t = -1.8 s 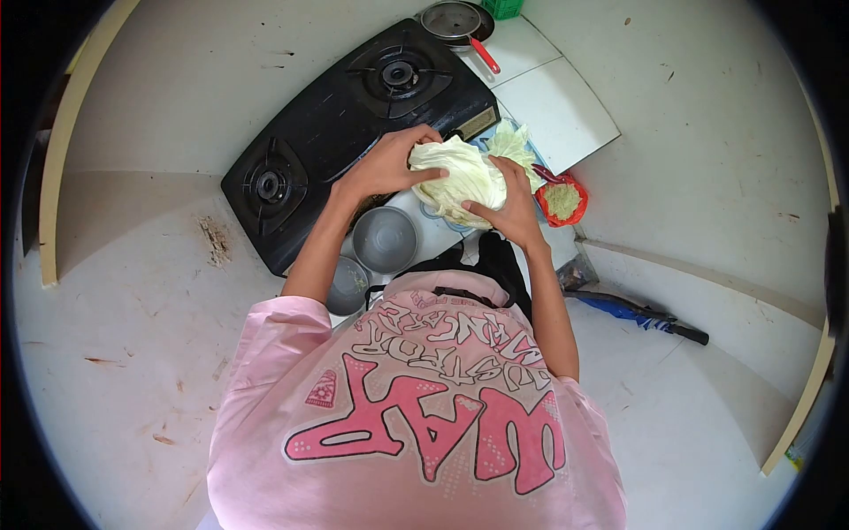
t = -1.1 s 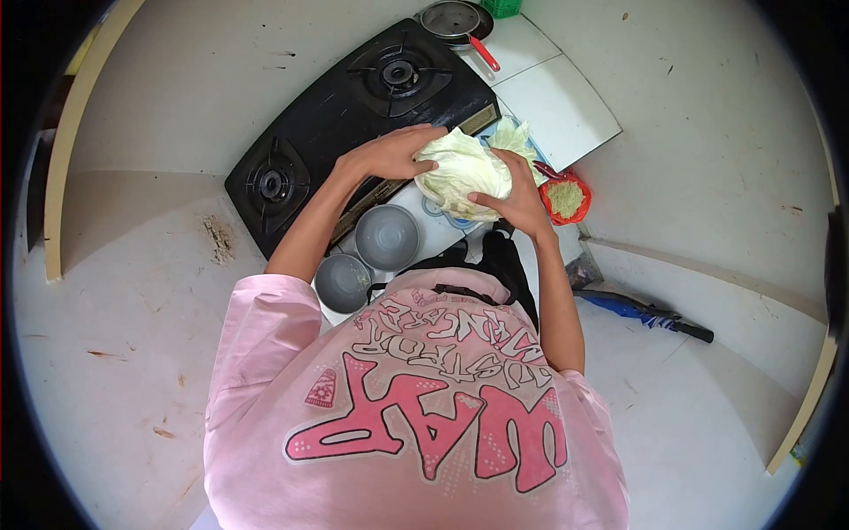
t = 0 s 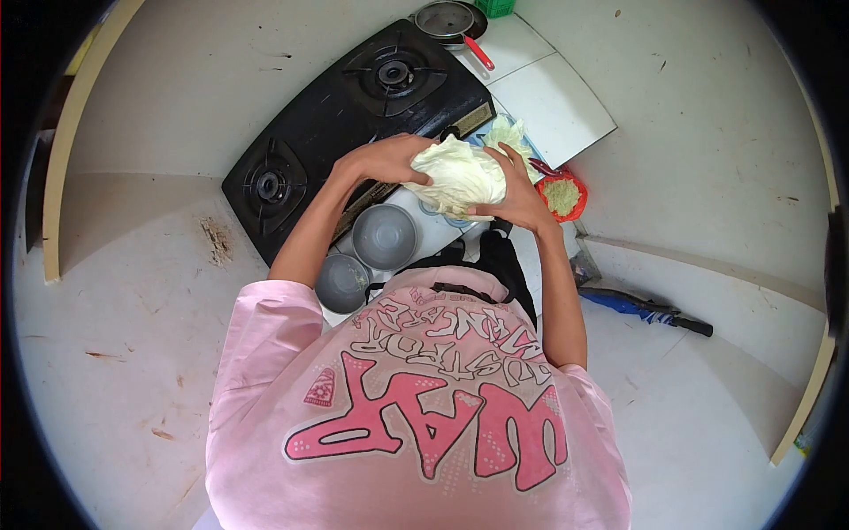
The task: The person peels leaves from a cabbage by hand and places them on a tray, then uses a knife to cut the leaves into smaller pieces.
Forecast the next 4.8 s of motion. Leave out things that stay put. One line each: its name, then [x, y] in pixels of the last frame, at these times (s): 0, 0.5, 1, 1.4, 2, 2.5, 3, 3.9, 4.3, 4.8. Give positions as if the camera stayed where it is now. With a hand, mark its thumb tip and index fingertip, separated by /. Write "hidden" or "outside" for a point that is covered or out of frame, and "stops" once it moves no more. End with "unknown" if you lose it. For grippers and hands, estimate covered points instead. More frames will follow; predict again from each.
left hand: [432, 185]/[443, 158] [438, 195]/[445, 165] [456, 185]/[448, 162] [476, 171]/[465, 145] [480, 169]/[469, 145] [475, 168]/[468, 153] [474, 172]/[462, 132] [477, 179]/[468, 146] [464, 182]/[463, 142] [462, 194]/[459, 157]
right hand: [470, 215]/[487, 149] [474, 213]/[487, 148] [479, 198]/[488, 149] [480, 184]/[487, 148] [486, 177]/[488, 147] [486, 173]/[488, 147] [482, 178]/[493, 149] [485, 176]/[496, 146] [479, 184]/[497, 146] [482, 182]/[499, 145]

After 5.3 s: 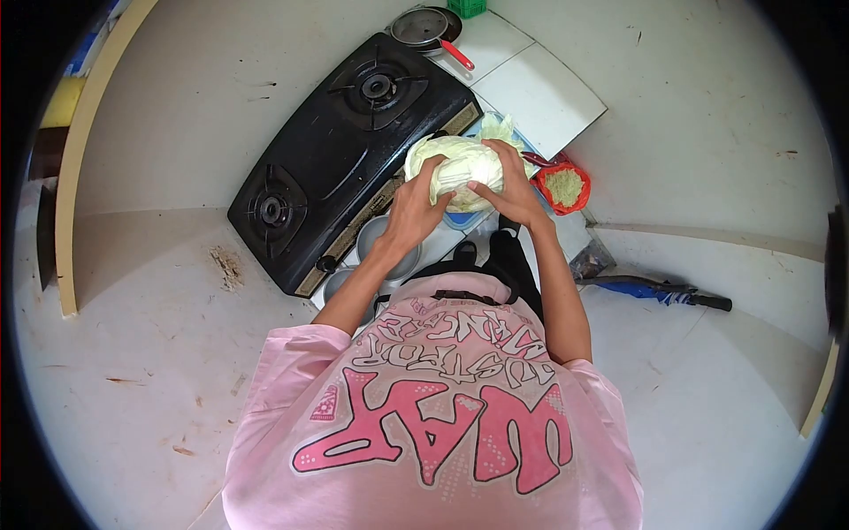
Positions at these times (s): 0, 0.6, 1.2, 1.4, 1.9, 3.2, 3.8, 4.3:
pale cabbage leaf: hidden [444, 203] [435, 180] [435, 180] [434, 203] [430, 190] [430, 184] [433, 167]
left hand: [452, 195]/[441, 158] [449, 209]/[442, 185] [440, 196]/[430, 169] [440, 199]/[430, 172] [441, 210]/[430, 193] [445, 201]/[427, 177] [442, 197]/[426, 174] [440, 189]/[427, 160]

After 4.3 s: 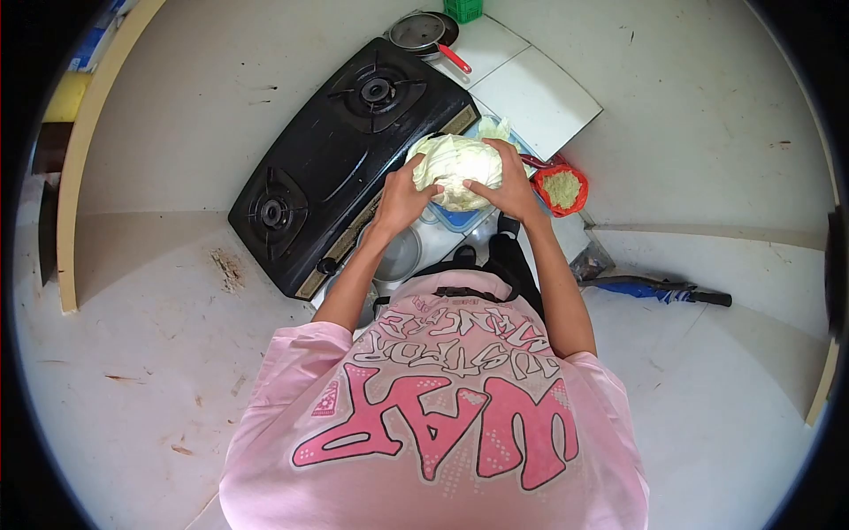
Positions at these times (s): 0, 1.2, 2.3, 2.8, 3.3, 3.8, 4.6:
pale cabbage leaf: [432, 167] [427, 163] [416, 162] [404, 186] [398, 204] [381, 116] [499, 136]
left hand: [440, 189]/[426, 160] [439, 193]/[427, 167] [443, 193]/[432, 154] [435, 196]/[414, 174] [418, 207]/[402, 194] [399, 117]/[384, 104] [494, 130]/[468, 135]

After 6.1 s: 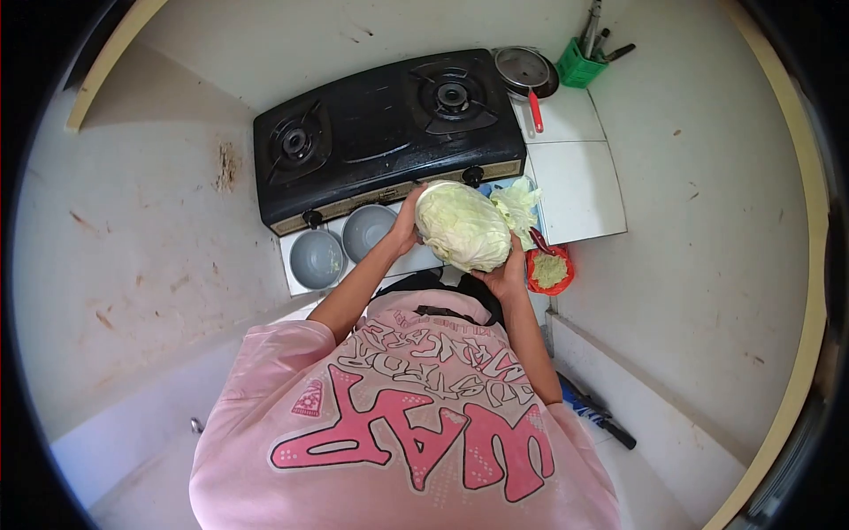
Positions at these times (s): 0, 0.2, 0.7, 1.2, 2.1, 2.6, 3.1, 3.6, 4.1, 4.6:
pale green cabbage head: [463, 227] [469, 228] [472, 227] [473, 219] [467, 60] [452, 73] stops
left hand: [424, 184]/[445, 195] [425, 191]/[436, 195] [420, 209]/[423, 198] [424, 201]/[424, 201] [427, 28]/[420, 43] [415, 46]/[413, 56] [419, 54]/[413, 59] [402, 58]/[400, 60] [407, 130]/[406, 126] [486, 214]/[471, 216]
right hand: [512, 228]/[489, 225] [517, 226]/[490, 223] [530, 216]/[509, 206] [517, 203]/[514, 189] [513, 39]/[504, 43] [490, 50]/[490, 54] [492, 58]/[492, 59] [499, 61]/[502, 62] [546, 158]/[545, 154] [544, 233]/[547, 226]

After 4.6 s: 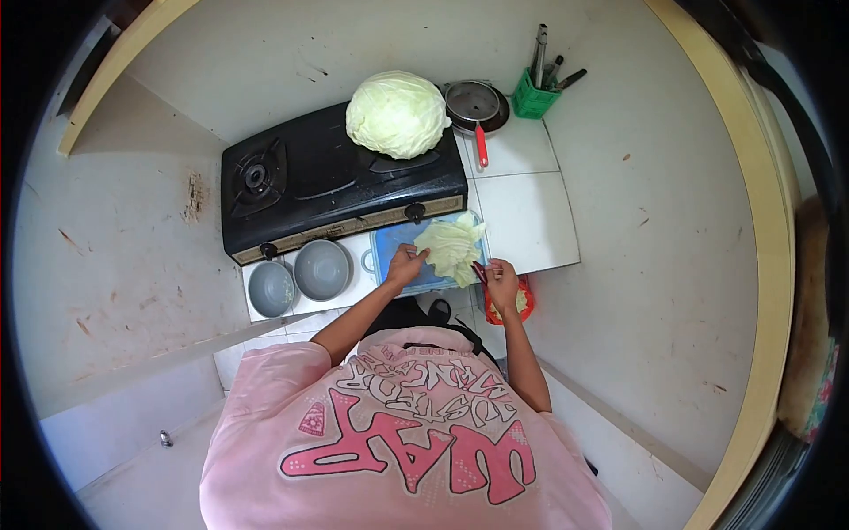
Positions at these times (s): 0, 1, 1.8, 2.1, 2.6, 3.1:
pale cabbage leaf: [447, 248] [455, 248] [457, 243] [440, 235] [410, 264] [404, 249]
knife with dark red handle: [479, 270] [495, 269] [525, 272] [526, 268] [489, 258] [483, 254]
left hand: [428, 249]/[416, 251] [439, 257]/[423, 252] [439, 237]/[440, 234] [422, 243]/[427, 223] [400, 257]/[409, 247] [386, 259]/[388, 257]
right hand: [487, 267]/[491, 260] [502, 279]/[505, 264] [541, 290]/[544, 276] [538, 288]/[541, 274] [504, 281]/[505, 268] [498, 277]/[498, 265]

